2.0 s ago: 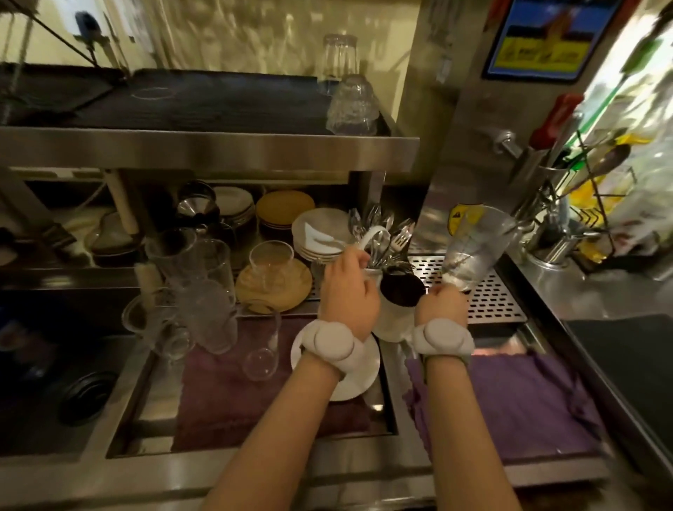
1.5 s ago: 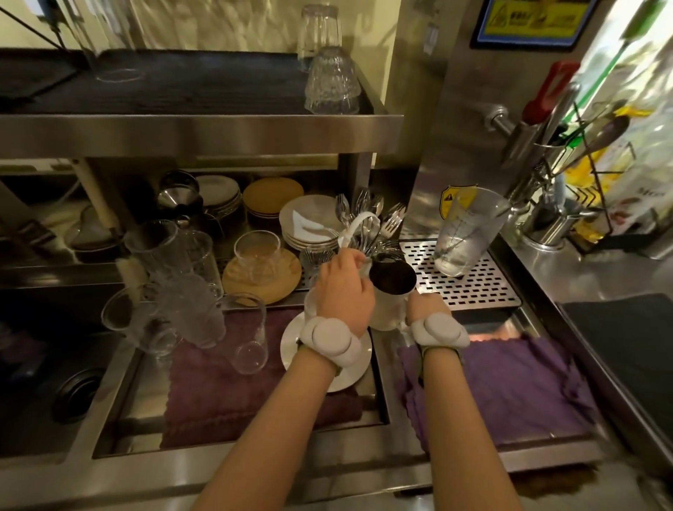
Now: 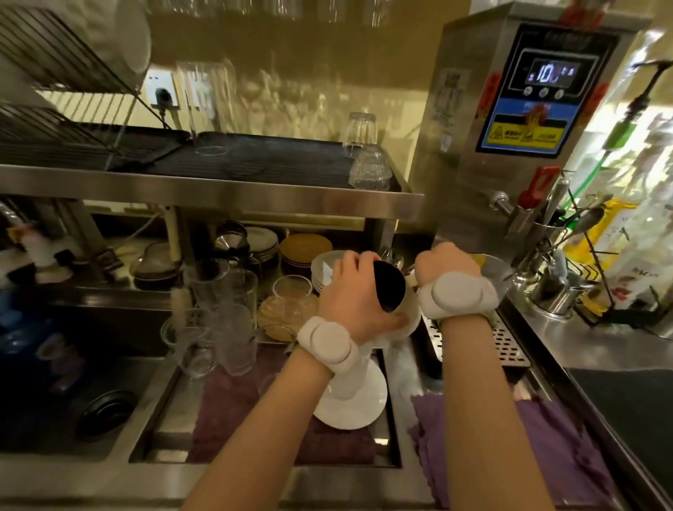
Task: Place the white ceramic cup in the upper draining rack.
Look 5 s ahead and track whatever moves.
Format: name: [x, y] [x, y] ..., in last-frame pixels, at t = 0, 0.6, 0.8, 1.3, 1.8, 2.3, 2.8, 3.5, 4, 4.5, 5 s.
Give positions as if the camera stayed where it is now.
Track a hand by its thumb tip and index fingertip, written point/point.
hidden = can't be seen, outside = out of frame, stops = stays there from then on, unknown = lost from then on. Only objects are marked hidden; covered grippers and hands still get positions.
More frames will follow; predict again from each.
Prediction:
white ceramic mug: [393, 303] [334, 285] [305, 282] [265, 276] [201, 226] [18, 82] outside [21, 49] [48, 70] [51, 75] [50, 77]
left hand: [413, 315]/[380, 259] [356, 312]/[324, 261] [296, 258]/[282, 251] [292, 266]/[219, 225] [245, 242]/[128, 168] [78, 110]/outside outside outside [23, 76]/outside [29, 83]/outside [20, 75]/outside

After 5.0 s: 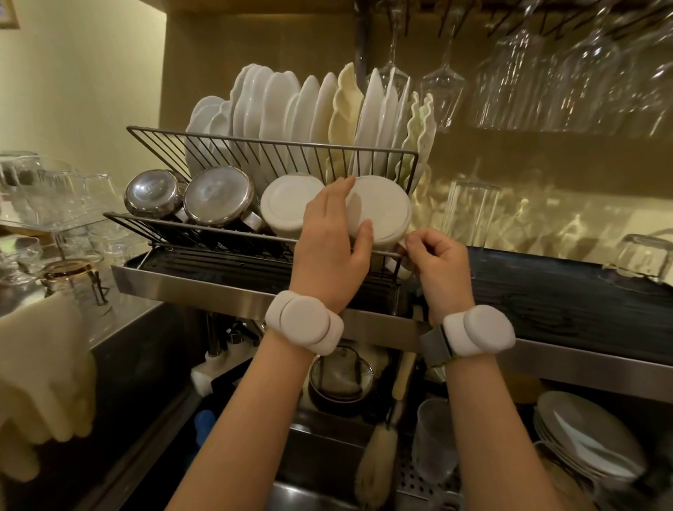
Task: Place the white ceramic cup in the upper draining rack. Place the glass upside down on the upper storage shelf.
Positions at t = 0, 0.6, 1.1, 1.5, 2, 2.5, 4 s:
left hand: [368, 219]/[351, 175] [362, 216]/[359, 187] [359, 219]/[357, 206] [358, 230]/[353, 207] [368, 260]/[363, 226] [444, 360]/[436, 315] outside/[423, 477]
right hand: [408, 233]/[397, 245] [419, 225]/[405, 252] [419, 229]/[411, 230] [412, 232]/[417, 219] [414, 251]/[437, 230] [499, 337]/[520, 320] outside

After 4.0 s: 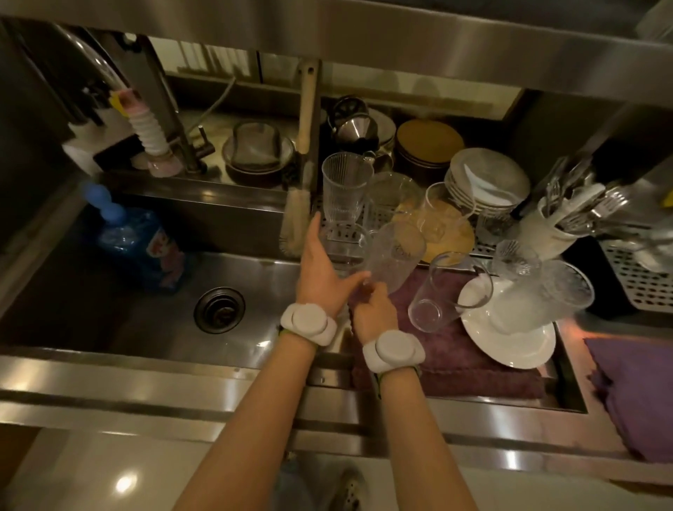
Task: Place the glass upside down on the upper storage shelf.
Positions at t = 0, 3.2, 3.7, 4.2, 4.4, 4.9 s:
smooth clear glass tumbler: [345, 253] outside stops
left hand: [373, 274]/[318, 213] outside outside outside outside [365, 33]/outside

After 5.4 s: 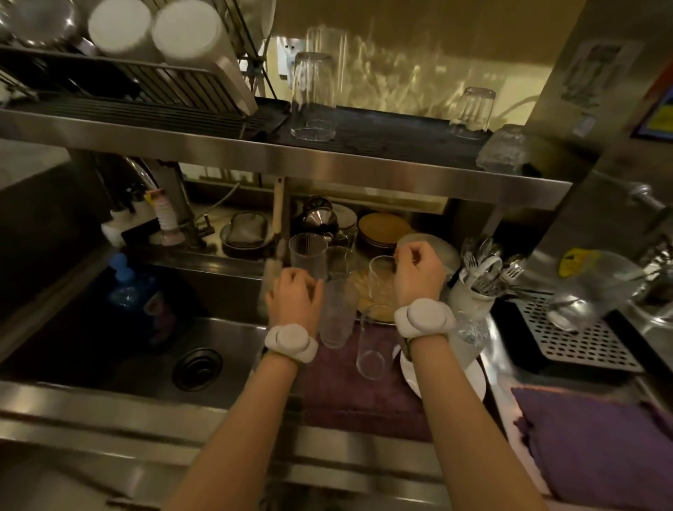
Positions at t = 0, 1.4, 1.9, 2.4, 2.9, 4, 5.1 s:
frosted textured tall glass: [338, 313] [336, 309] [274, 306] [260, 324] [285, 280] [442, 37] [372, 77]
left hand: [319, 279]/[314, 290] [355, 320]/[321, 292] [302, 313]/[254, 288] [282, 335]/[235, 304] [297, 320]/[265, 287] [384, 135]/[349, 61] [358, 123]/[357, 125]
right hand: [405, 245]/[396, 253] [372, 308]/[365, 315] [305, 294]/[312, 311] [266, 300]/[274, 301] [261, 276]/[305, 249] [394, 67]/[455, 20] [354, 77]/[395, 69]

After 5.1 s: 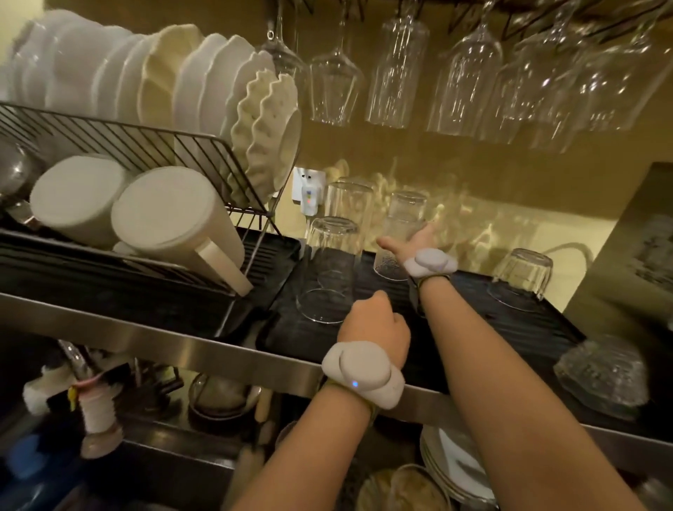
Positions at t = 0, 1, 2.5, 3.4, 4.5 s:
frosted textured tall glass: [401, 234] [400, 220] stops
left hand: [388, 306]/[385, 302] [395, 303]/[394, 301] outside outside outside
right hand: [379, 234]/[427, 224] [406, 199]/[440, 191] outside outside outside

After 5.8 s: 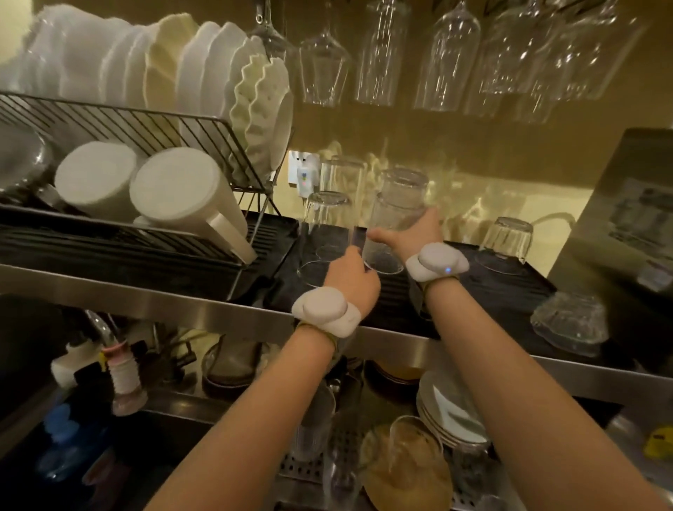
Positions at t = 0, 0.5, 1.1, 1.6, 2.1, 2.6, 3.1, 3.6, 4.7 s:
left hand: [367, 266]/[362, 247] [372, 269]/[370, 254] [372, 269]/[372, 255] [373, 267]/[376, 254] [376, 285]/[385, 287] [394, 433]/[404, 400] outside outside [316, 421]/[300, 367]
right hand: [367, 226]/[413, 211] [365, 232]/[410, 216] [368, 254]/[408, 226] [365, 245]/[420, 230] [420, 247]/[417, 250] [459, 391]/[444, 417] outside outside [362, 391]/[353, 398]

